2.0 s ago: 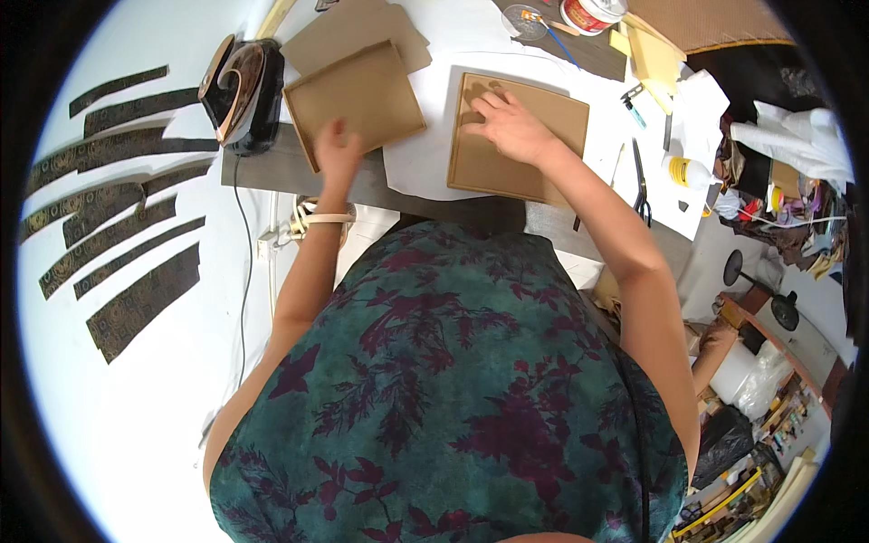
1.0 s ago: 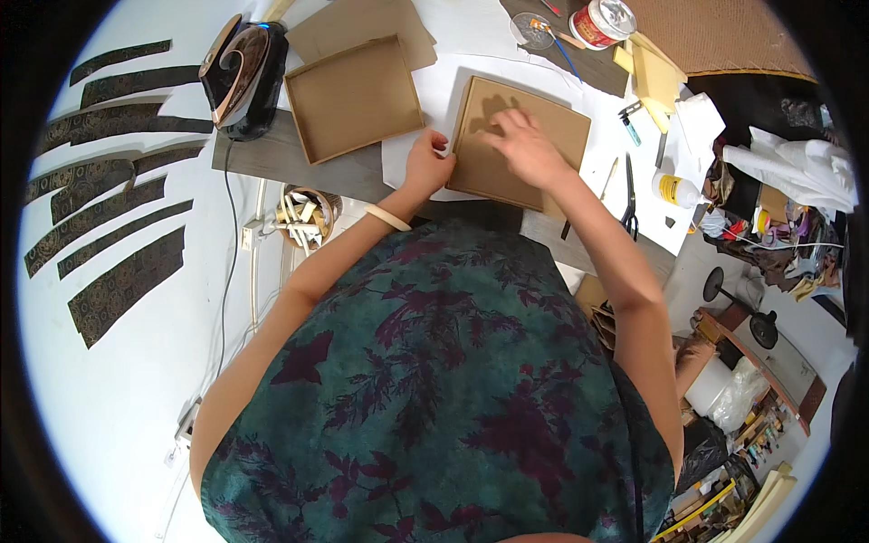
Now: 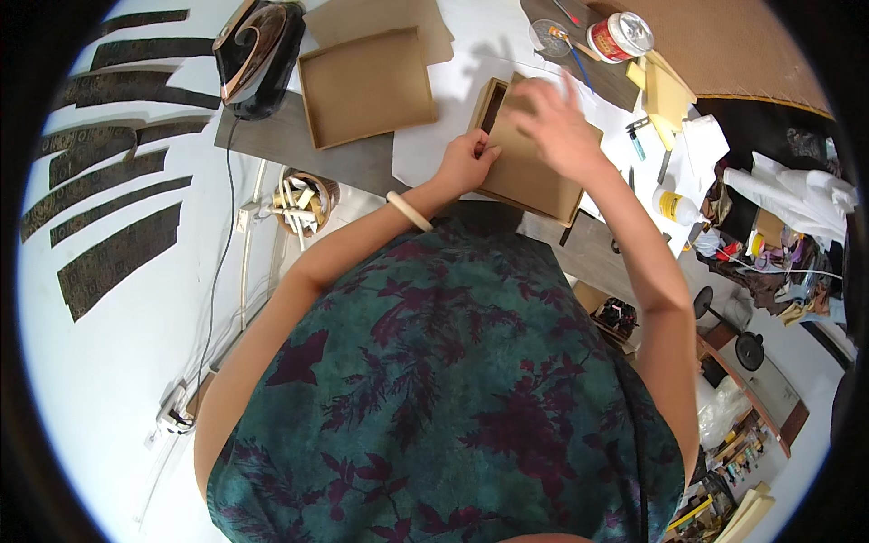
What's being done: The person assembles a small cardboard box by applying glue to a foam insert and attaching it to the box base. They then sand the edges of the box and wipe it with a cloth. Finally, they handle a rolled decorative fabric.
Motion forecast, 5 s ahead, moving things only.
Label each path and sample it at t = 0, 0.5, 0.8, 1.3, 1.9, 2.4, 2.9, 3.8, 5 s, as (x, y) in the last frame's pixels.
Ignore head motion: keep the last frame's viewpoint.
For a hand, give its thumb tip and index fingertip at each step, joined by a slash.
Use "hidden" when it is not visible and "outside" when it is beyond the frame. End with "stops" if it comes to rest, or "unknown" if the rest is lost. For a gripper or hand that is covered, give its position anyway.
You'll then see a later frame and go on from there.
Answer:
plain square cardboard sheet: (538, 149) (360, 86) (366, 87) stops
deep cardboard box base: (530, 153) (530, 153) (527, 152) (535, 144) (529, 133) (529, 133) (530, 133) (545, 133) (531, 124)
narrow square cardboard frame: hidden (525, 152) (521, 150) (530, 141) (526, 132) (526, 131) (528, 131) (542, 131) (597, 333)
cardboard panel with vase-shaped cutout: hidden (525, 153) (521, 151) (530, 142) (525, 135) (525, 133) (528, 133) (544, 132) (590, 334)
yellow foam insert: hidden (527, 155) (526, 153) (531, 149) (524, 139) (520, 135) (522, 135) (537, 136) (583, 333)
left hand: (498, 154)/(489, 150) (320, 125)/(322, 126) (335, 127)/(313, 124) (467, 102)/(471, 86) (511, 70)/(505, 38) (480, 118)/(476, 103) (481, 116)/(472, 104) (487, 108)/(468, 108) (496, 176)/(505, 174)
right hand: (539, 127)/(512, 111) (578, 198)/(588, 198) (567, 187)/(572, 195) (531, 203)/(547, 207) (490, 179)/(494, 180) (556, 174)/(561, 181) (558, 166)/(567, 172) (579, 167)/(582, 180) (589, 368)/(587, 370)

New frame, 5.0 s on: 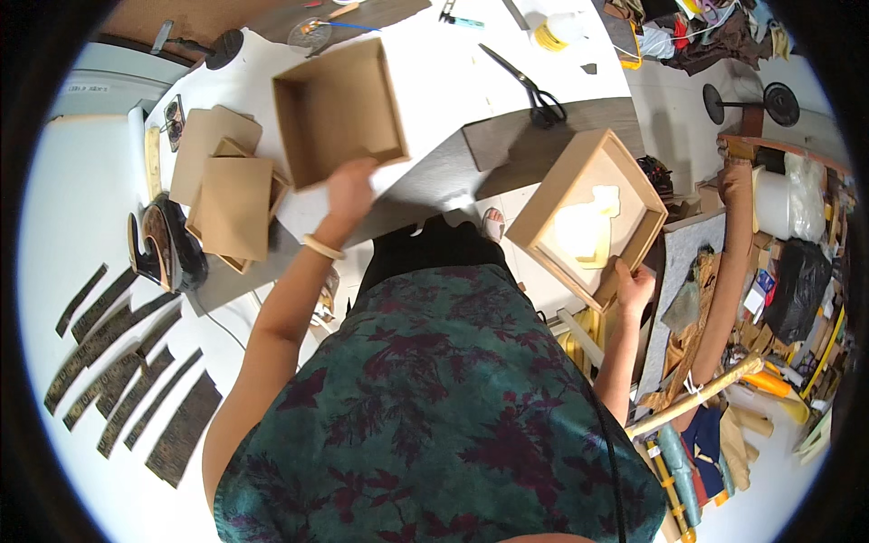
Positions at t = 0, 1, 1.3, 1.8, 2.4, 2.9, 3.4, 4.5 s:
deep cardboard box base: (339, 114) (319, 105) stops
narrow square cardboard frame: (595, 221) (472, 126) (473, 124) (465, 113) (461, 100) (213, 205) (220, 208) (220, 208)
cardboard panel with vase-shaped cutout: (588, 227) (478, 130) (477, 128) (463, 115) (463, 115) (463, 115) (462, 113) (223, 177)
deep square cardboard frame: (585, 220) (478, 131) (477, 128) (463, 114) stops
yellow foam insert: (582, 231) (478, 135) (477, 133) (461, 121) stops
left hand: (364, 175)/(371, 165) (413, 135)/(398, 133) (420, 131)/(404, 134) (414, 113)/(405, 120) (387, 102)/(382, 117) (207, 247)/(216, 251) (281, 173)/(274, 172) (222, 234)/(212, 236)
right hand: (621, 260)/(622, 262) (518, 120)/(526, 119) (522, 113)/(535, 113) (516, 106)/(530, 115) (524, 93)/(538, 107) (517, 125)/(518, 119) (464, 164)/(470, 156) (529, 117)/(535, 104)

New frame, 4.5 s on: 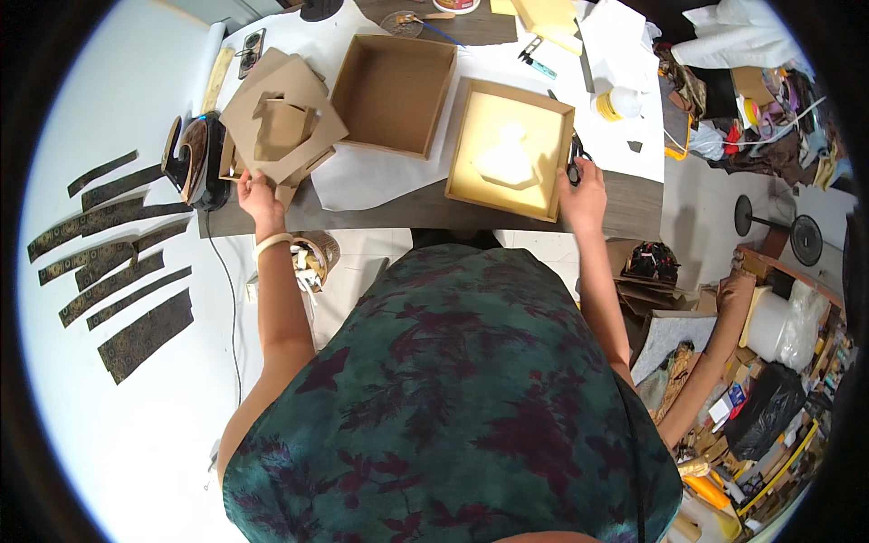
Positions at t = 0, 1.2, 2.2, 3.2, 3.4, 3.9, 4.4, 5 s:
deep square cardboard frame: (511, 149) (487, 101) (501, 149) (532, 154) (553, 174) (570, 215) (627, 197) (631, 190)
yellow foam insert: (509, 153) (479, 102) (502, 150) (501, 146) (501, 146) (501, 146) (501, 146) (486, 150)
left hand: (259, 170)/(249, 168) (410, 120)/(406, 106) (447, 161)/(440, 146) (467, 161)/(461, 129) (488, 175)/(488, 138) (512, 211)/(518, 176) (496, 152)/(493, 134) (510, 123)/(510, 111)
right hand: (567, 172)/(576, 163) (525, 182)/(548, 152) (526, 145)/(539, 117) (479, 194)/(465, 131) (482, 190)/(470, 133) (604, 249)/(621, 245) (656, 226)/(658, 229) (626, 122)/(646, 107)

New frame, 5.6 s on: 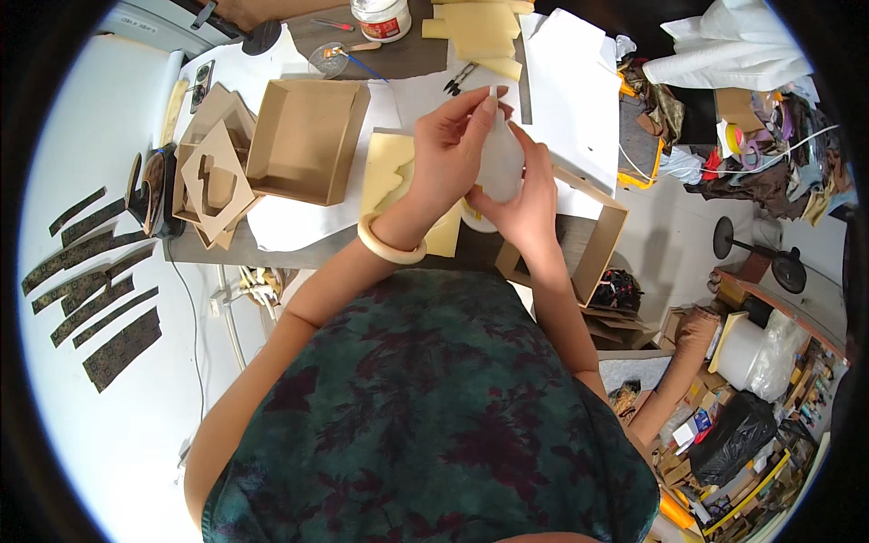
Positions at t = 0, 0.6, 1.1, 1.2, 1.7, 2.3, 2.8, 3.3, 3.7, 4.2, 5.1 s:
clear glue bottle with yellow label: (494, 163) (501, 204) (470, 243) (460, 248) (383, 280) (278, 331) (263, 331) (267, 325) (268, 319) (268, 319) (262, 325)
left hand: (488, 102)/(502, 91) (488, 137)/(506, 117) (433, 177)/(453, 142) (421, 192)/(433, 152) (311, 249)/(318, 203) (208, 327)/(208, 297) (198, 326)/(194, 302) (205, 320)/(200, 314) (200, 297)/(205, 293) (208, 317)/(210, 308) (204, 322)/(204, 314)
right hand: (468, 191)/(512, 129) (465, 250)/(528, 184) (459, 304)/(485, 226) (450, 303)/(482, 228) (385, 321)/(419, 252) (304, 351)/(294, 306) (298, 341)/(268, 313) (310, 334)/(268, 308) (311, 334)/(264, 308) (313, 331)/(262, 307) (294, 344)/(260, 304)

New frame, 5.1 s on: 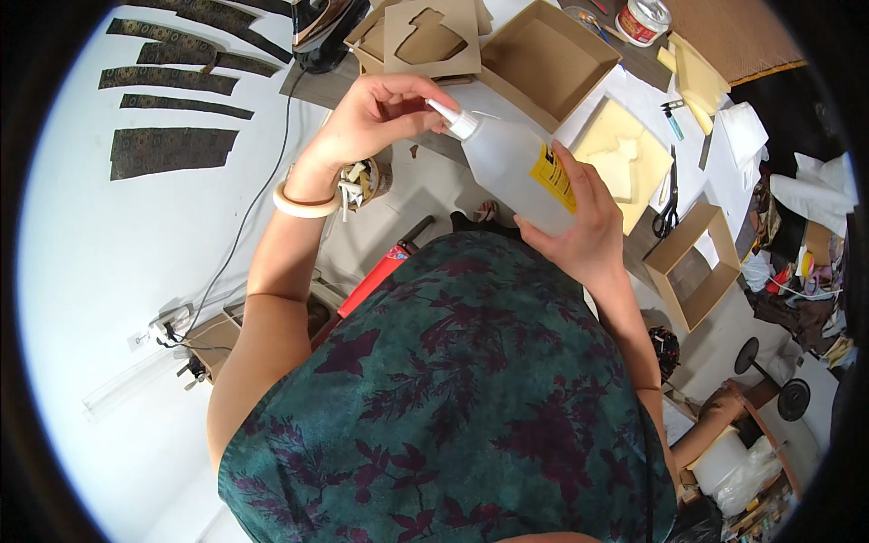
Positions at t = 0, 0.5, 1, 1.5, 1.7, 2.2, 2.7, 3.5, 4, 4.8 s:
clear glue bottle with yellow label: (520, 170) (480, 160) (456, 165) (469, 176) (475, 180) (457, 168) (460, 185) (472, 191) (491, 176) (686, 215)
left hand: (431, 120)/(448, 109) (353, 83)/(357, 95) (358, 120)/(365, 126) (297, 110)/(309, 135) (287, 149)/(296, 161) (386, 129)/(399, 101) (381, 128)/(414, 89) (378, 137)/(383, 145) (290, 154)/(295, 160) (651, 158)/(652, 173)
right hand: (529, 217)/(557, 143) (498, 206)/(509, 131) (480, 211)/(484, 133) (484, 228)/(488, 150) (487, 229)/(494, 152) (475, 211)/(495, 137) (473, 240)/(510, 164) (492, 238)/(515, 164) (486, 235)/(521, 157) (660, 216)/(708, 202)

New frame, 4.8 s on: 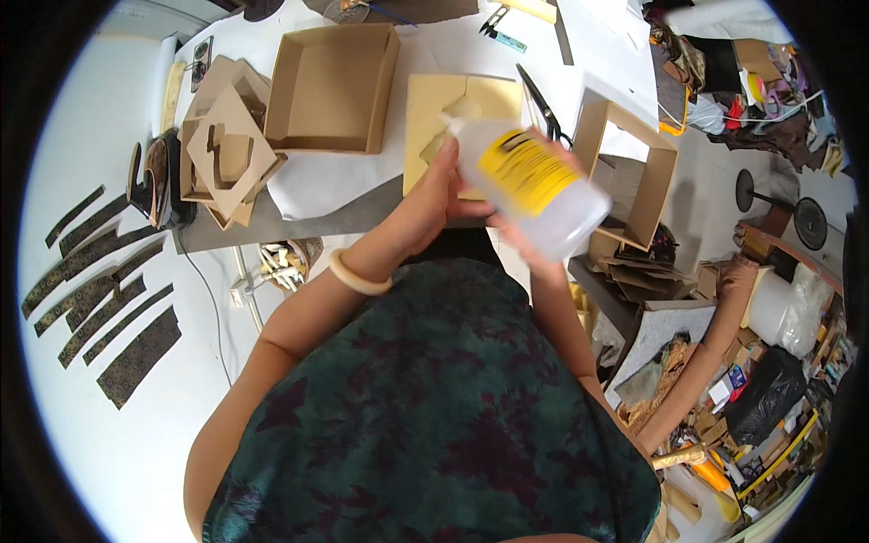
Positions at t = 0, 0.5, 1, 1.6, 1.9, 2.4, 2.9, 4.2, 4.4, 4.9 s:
clear glue bottle with yellow label: (530, 183) (526, 75) (521, 71) (519, 50) (518, 41) (517, 45) stops
left hand: (453, 140)/(478, 142) (459, 104)/(454, 77) (441, 102)/(427, 79) (445, 103)/(432, 79) stops
right hand: (489, 214)/(558, 139) (543, 73)/(527, 66) (518, 74)/(529, 59) (502, 48)/(516, 40) (494, 48)/(508, 33) stops

